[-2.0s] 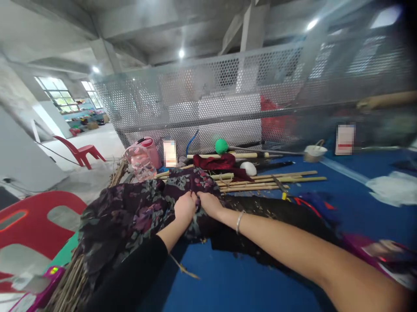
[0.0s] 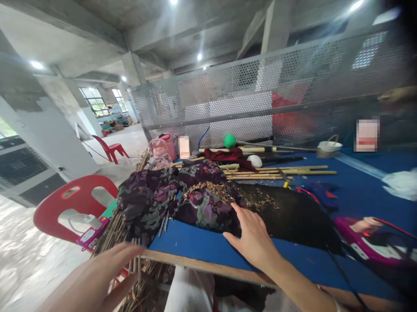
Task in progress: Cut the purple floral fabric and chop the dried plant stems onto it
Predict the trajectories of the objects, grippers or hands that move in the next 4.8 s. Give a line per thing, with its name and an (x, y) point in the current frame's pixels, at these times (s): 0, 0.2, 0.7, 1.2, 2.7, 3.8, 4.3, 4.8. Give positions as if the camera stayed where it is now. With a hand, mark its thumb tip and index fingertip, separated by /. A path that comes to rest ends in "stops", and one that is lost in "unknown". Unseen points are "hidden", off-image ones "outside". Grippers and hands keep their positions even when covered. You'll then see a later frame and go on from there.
purple floral fabric piece: (205, 204) (209, 201) (218, 216) (217, 213) (222, 214) (230, 226) (235, 226) (218, 224)
left hand: (133, 270)/(143, 250) (179, 191)/(180, 188) (190, 183)/(183, 180) (188, 181)/(183, 179) (222, 202)/(220, 200) (178, 298)/(180, 293) (239, 200)/(232, 194) (213, 193)/(204, 194)
right hand: (230, 230)/(230, 209) (242, 228)/(235, 229) (266, 247)/(240, 208) (244, 252)/(229, 227) (218, 212)/(221, 201) (260, 216)/(262, 208) (271, 204)/(265, 201) (252, 211)/(258, 212)

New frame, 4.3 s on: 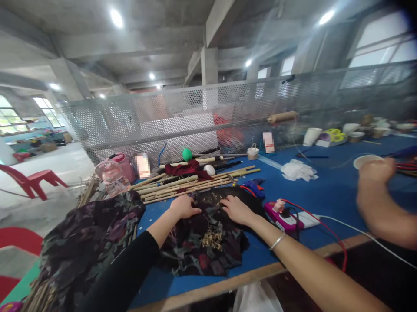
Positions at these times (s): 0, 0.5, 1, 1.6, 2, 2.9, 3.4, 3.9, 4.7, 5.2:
purple floral fabric piece: (201, 237) (184, 242) (186, 242) (199, 235) (201, 241) (202, 245) (202, 239) (201, 237) (199, 240) (190, 243)
left hand: (201, 210)/(194, 205) (177, 209)/(168, 213) (178, 201)/(178, 205) (153, 188)/(155, 187) unknown
right hand: (225, 206)/(221, 204) (211, 218)/(216, 216) (215, 208)/(216, 210) (218, 193)/(212, 186) (181, 205)/(186, 209) (177, 186)/(180, 190) (196, 200)/(197, 202) (182, 206)/(178, 204) (163, 193)/(164, 184) (168, 219)/(167, 221)

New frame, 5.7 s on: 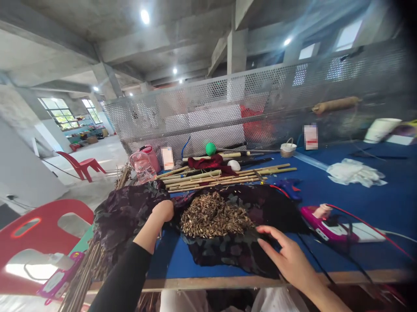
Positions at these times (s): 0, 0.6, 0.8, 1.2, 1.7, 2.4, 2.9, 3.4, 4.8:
purple floral fabric piece: (222, 234) (224, 230) (223, 231) (221, 233) (224, 231) (217, 221) (217, 220) (210, 220) (209, 218)
pile of chopped dried stems: (214, 217) (214, 217) (214, 217) (214, 217) (214, 217) (214, 217) (214, 217) (206, 212) (218, 202)
left hand: (177, 207)/(175, 207) (180, 181)/(181, 178) (191, 190)/(193, 188) (196, 193)/(198, 193) (199, 194)/(200, 195) (173, 186)/(173, 185) (206, 243)/(206, 237) (224, 255)/(223, 240) (184, 229)/(186, 217)
right hand: (260, 238)/(258, 232) (255, 219)/(253, 220) (235, 196)/(234, 193) (226, 180)/(225, 183) (231, 187)/(231, 185) (237, 176)/(236, 177) (241, 213)/(235, 196) (218, 198)/(210, 193) (191, 215)/(191, 215)

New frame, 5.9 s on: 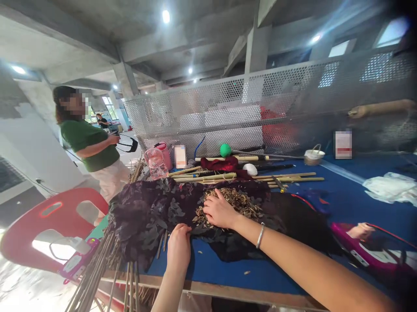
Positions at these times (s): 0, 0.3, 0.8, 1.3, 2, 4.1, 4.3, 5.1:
pile of chopped dried stems: (231, 206) (226, 210) (231, 211) (226, 210) (220, 210) (221, 201) stops
yellow and red scissors: (282, 188) (282, 188) (282, 188) (282, 188) (282, 188) (323, 174) (309, 166) (243, 202)
left hand: (185, 233)/(192, 231) (188, 225)/(186, 210) (217, 198)/(208, 193) (217, 195)/(221, 199) (196, 183)/(209, 185) (195, 191)/(191, 190) (198, 192)/(194, 190) (221, 200)/(220, 200)
right hand: (206, 215)/(206, 215) (216, 221)/(211, 201) (238, 191)/(237, 191) (220, 197)/(220, 199) (220, 190)/(220, 196) (318, 178)/(342, 164) (288, 164)/(294, 158) (231, 206)/(235, 195)

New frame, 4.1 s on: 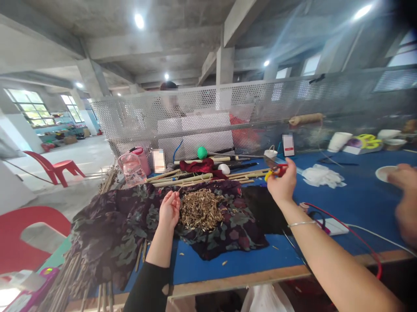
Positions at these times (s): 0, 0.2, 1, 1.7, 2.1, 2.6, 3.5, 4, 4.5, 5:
yellow and red scissors: (275, 168) (265, 162) (218, 199) (211, 205) stops
left hand: (174, 194)/(171, 193) (178, 194)/(173, 193) (199, 198)/(198, 199) (206, 203)/(207, 206) (205, 204)/(207, 207) (206, 205)/(209, 207) (203, 205)/(206, 207) (203, 205)/(207, 208) (201, 204)/(205, 205) (202, 203)/(204, 204)
right hand: (272, 172)/(286, 159) (250, 162)/(255, 157) (208, 203)/(211, 193) (203, 222)/(206, 198) stops

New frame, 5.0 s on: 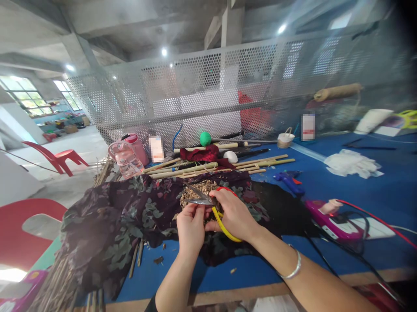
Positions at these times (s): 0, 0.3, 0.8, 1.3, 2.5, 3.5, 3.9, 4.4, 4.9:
yellow and red scissors: (214, 205) (214, 206) (214, 206) (215, 207) (213, 207) (213, 209) (214, 211) (226, 202) (228, 199)
left hand: (205, 203)/(208, 203) (206, 202)/(209, 205) (205, 203)/(208, 204) (208, 203)/(211, 206) (199, 203)/(203, 206) (197, 202)/(203, 208) (198, 205)/(205, 210) (181, 200)/(172, 197) (188, 203)/(185, 194)
right hand: (206, 223)/(209, 196) (207, 218)/(210, 201) (206, 218)/(209, 201) (205, 220)/(208, 203) (205, 222)/(208, 203) (203, 228)/(207, 203) (204, 233)/(206, 208) (213, 209)/(216, 195) (216, 205)/(218, 193)

